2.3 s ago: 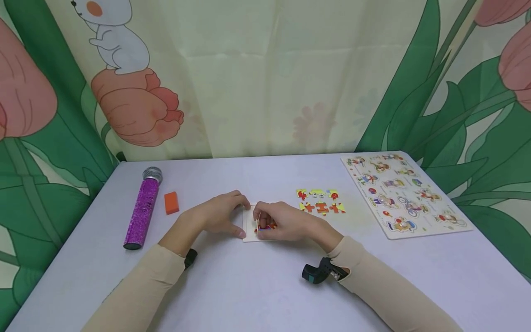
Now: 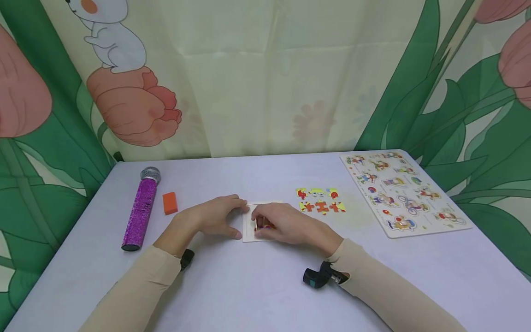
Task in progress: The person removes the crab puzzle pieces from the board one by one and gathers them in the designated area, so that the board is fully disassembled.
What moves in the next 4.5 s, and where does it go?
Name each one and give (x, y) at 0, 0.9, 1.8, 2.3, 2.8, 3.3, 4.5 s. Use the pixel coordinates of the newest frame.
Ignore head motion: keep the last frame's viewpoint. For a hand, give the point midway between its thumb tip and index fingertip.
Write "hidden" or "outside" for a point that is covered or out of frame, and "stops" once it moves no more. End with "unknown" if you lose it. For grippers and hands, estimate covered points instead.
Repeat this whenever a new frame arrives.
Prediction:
yellow corner puzzle piece with red crab legs: (260, 224) (258, 223) (257, 223) (257, 224) (259, 224) (272, 217) (305, 216)
right hand: (258, 230) (257, 229) (257, 230) (256, 228) (260, 226) (271, 221) (305, 219)

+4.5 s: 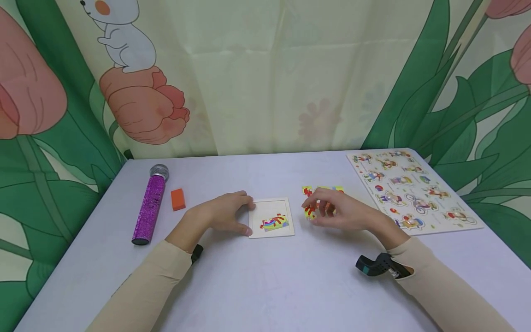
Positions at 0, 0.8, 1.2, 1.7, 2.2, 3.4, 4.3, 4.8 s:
right hand: (311, 217) (318, 222) (319, 222) (318, 221) (302, 216) (273, 227) (270, 233) (271, 227)

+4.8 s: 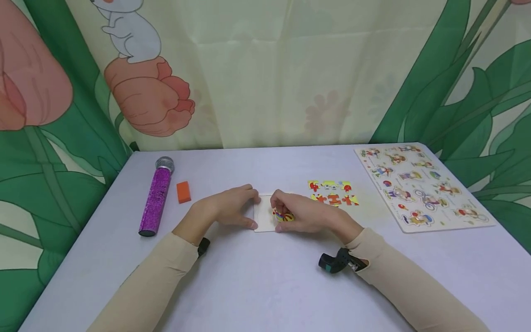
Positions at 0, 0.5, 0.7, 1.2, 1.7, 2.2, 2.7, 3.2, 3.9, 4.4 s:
puzzle piece with purple and blue stripes: (279, 217) (276, 224) (277, 226) (279, 216) (285, 207) (290, 200) (307, 196) (322, 199) (339, 204) (342, 212)
right hand: (277, 221) (280, 229) (279, 230) (283, 219) (289, 209) (292, 204) (307, 200) (323, 203) (341, 208) (345, 215)

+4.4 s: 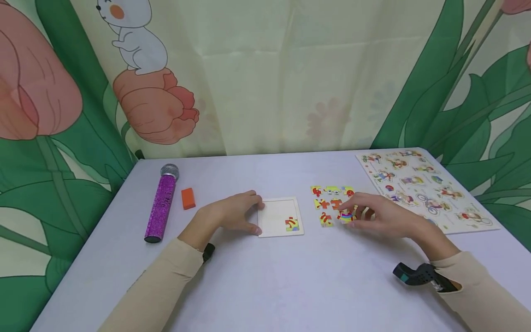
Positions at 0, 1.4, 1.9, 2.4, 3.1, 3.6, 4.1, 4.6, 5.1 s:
right hand: (348, 219) (344, 219) (328, 216) (301, 221) (286, 231) (290, 231) (290, 236) (288, 240) (289, 234)

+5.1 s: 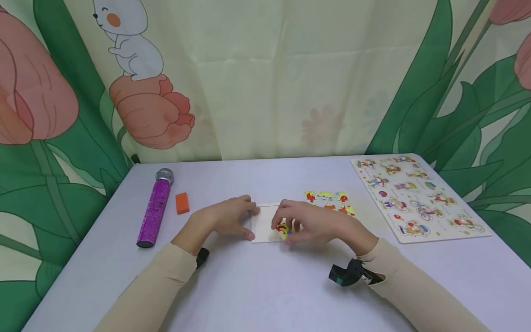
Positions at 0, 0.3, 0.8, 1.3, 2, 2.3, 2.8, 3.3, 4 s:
yellow and blue corner puzzle piece with red legs: (284, 230) (286, 224) (298, 220) (313, 215) (332, 212) (340, 211) (349, 217) (356, 220) (355, 224)
right hand: (282, 239) (285, 234) (297, 230) (311, 226) (332, 218) (339, 218) (348, 220) (355, 225) (356, 227)

